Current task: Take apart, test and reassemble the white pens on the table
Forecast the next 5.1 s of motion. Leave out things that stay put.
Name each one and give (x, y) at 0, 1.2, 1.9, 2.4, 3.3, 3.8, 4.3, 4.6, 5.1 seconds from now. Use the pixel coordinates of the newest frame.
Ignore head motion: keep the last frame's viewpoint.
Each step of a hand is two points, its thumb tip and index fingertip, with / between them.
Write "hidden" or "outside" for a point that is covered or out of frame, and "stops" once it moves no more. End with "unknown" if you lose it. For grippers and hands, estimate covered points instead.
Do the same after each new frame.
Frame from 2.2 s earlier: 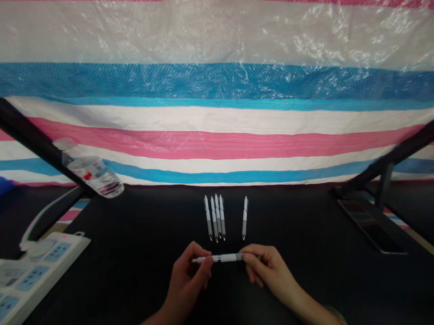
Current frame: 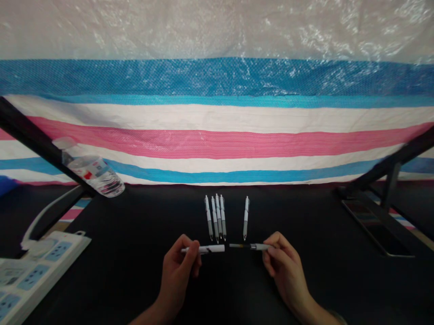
white pen with grey grip: (218, 248) (219, 249) (222, 256) (222, 257) (220, 256) (221, 258) (217, 250) (211, 253) (210, 257)
left hand: (199, 240)/(196, 258) (198, 240)/(195, 258) (206, 246)/(201, 262) (208, 247)/(203, 261) (205, 243)/(201, 257) (208, 243)/(204, 254) (212, 242)/(212, 237) (209, 235)/(202, 216) (209, 235)/(203, 220)
right hand: (266, 245)/(268, 250) (263, 246)/(263, 249) (246, 260)/(244, 258) (248, 258)/(242, 260) (244, 262)/(241, 267) (241, 269)/(249, 290) (236, 273)/(234, 282) (237, 269)/(232, 272) (236, 271)/(233, 277)

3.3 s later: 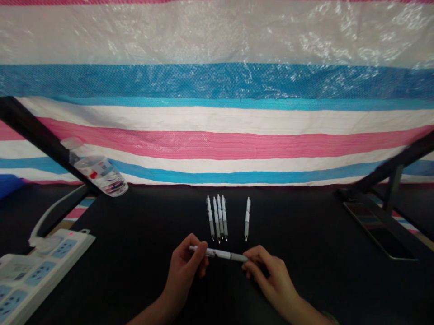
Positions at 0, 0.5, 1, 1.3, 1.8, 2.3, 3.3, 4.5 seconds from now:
white pen with grey grip: (222, 255) (223, 257) (219, 249) (213, 252) (212, 255) (211, 252) (209, 218) (212, 218)
white pen with grey grip: (248, 218) (248, 218) (248, 218) (248, 218) (248, 218) (248, 218) (248, 218) (265, 240)
left hand: (208, 242)/(203, 256) (210, 242)/(206, 253) (214, 241)/(213, 237) (211, 234)/(204, 215) (211, 235)/(205, 219) (209, 233)/(203, 218) (210, 215)/(209, 207) (214, 254)/(217, 245)
right hand: (246, 262)/(242, 266) (243, 268)/(250, 289) (238, 272)/(236, 282) (238, 268)/(234, 272) (237, 271)/(234, 277) (237, 271)/(233, 274) (245, 259)/(240, 261) (278, 242)/(284, 247)

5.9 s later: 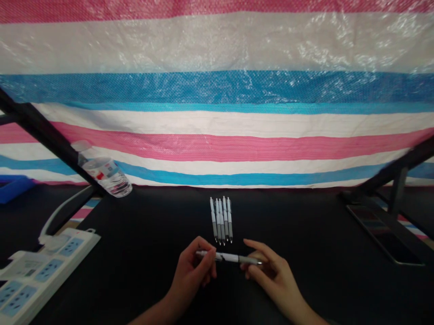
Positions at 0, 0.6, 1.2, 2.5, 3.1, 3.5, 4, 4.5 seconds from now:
white pen with grey grip: (230, 257) (227, 254) (226, 253) (221, 246) (226, 252) (227, 255) (223, 252) (223, 254)
left hand: (217, 248)/(213, 258) (213, 247)/(212, 256) (212, 245)/(210, 255) (204, 238)/(201, 250) (213, 245)/(208, 255) (214, 246)/(210, 257) (210, 244)/(206, 257) (211, 243)/(206, 257)
right hand: (250, 262)/(241, 257) (248, 254)/(248, 263) (250, 252)/(249, 263) (266, 246)/(267, 252) (251, 257)/(251, 256) (251, 256)/(250, 256) (247, 259)/(243, 257) (247, 257)/(246, 266)

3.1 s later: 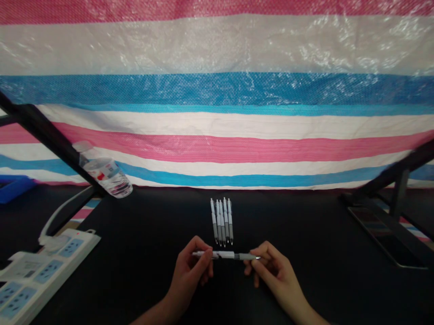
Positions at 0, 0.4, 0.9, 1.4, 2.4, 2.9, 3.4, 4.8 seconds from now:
white pen with grey grip: (227, 255) (228, 257) (223, 254) (223, 257) (227, 261) (221, 254) (215, 259) (213, 253)
left hand: (214, 247)/(209, 257) (215, 248)/(210, 259) (211, 246)/(207, 259) (211, 245)/(207, 259) (215, 249)/(211, 260) (216, 249)/(217, 243) (218, 246)/(211, 225) (213, 236)/(206, 219)
right hand: (252, 259)/(252, 259) (252, 259)/(251, 258) (248, 261)/(244, 259) (248, 260)/(246, 268) (249, 263)/(257, 293) (237, 279)/(240, 291) (238, 278)/(233, 278) (239, 277)/(234, 277)

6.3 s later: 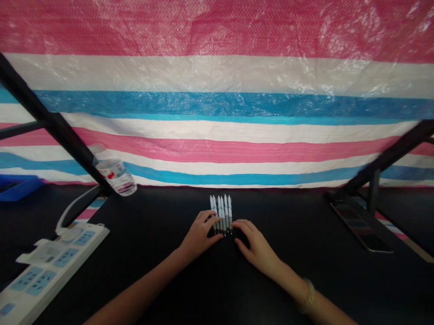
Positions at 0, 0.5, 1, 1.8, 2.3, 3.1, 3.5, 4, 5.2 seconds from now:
white pen with grey grip: (216, 216) (222, 215) (222, 215) (223, 214) (222, 214) (230, 214) (233, 212) stops
white pen with grey grip: (212, 216) (219, 215) (219, 215) (219, 214) (219, 215) (227, 215) (230, 213) (228, 214) (226, 223)
white pen with grey grip: (220, 217) (226, 216) (226, 215) (226, 214) (226, 214) (233, 213) stops
white pen with grey grip: (223, 217) (230, 216) (229, 215) (229, 214) (229, 214) (236, 213) stops
white pen with grey grip: (227, 215) (233, 214) (233, 214) (233, 214) (233, 214) (240, 213) stops
white pen with grey grip: (231, 216) (237, 215) (236, 214) (237, 213) (237, 213) (244, 213) stops
left hand: (220, 235)/(223, 220) (228, 236)/(231, 222) (229, 237)/(230, 224) (222, 238)/(229, 222) (216, 225)/(224, 216) (220, 226)/(228, 226) (219, 227)/(230, 224) (220, 228)/(235, 218) (225, 219)/(225, 209)
right hand: (239, 239)/(230, 226) (236, 236)/(227, 222) (234, 235)/(226, 223) (239, 235)/(229, 226) (238, 236)/(230, 225) (251, 222)/(246, 220) (253, 222)/(250, 223) (254, 220)/(250, 222) (231, 242)/(236, 251)

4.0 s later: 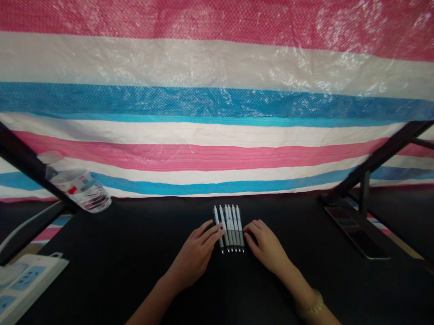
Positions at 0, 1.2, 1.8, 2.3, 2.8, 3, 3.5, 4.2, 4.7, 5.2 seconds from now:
white pen with grey grip: (218, 228) (216, 242) (216, 249) (216, 252) (216, 253) (215, 253) (215, 253) (206, 246) (211, 254) (215, 256)
left hand: (209, 246)/(226, 234) (214, 238)/(215, 224) (218, 241)/(219, 241) (216, 237)/(219, 235) (216, 238)/(219, 235) (216, 237)/(218, 234) (215, 238)/(218, 234) (202, 226)/(204, 223) (209, 233)/(210, 232) (215, 242)/(216, 242)
right hand: (248, 233)/(243, 236) (221, 269)/(228, 277) (219, 274)/(220, 288) (222, 269)/(215, 282) (221, 272)/(215, 284) (221, 272)/(215, 283) (221, 275)/(216, 282) (218, 303)/(221, 297) (217, 301)/(221, 294) (221, 280)/(221, 290)

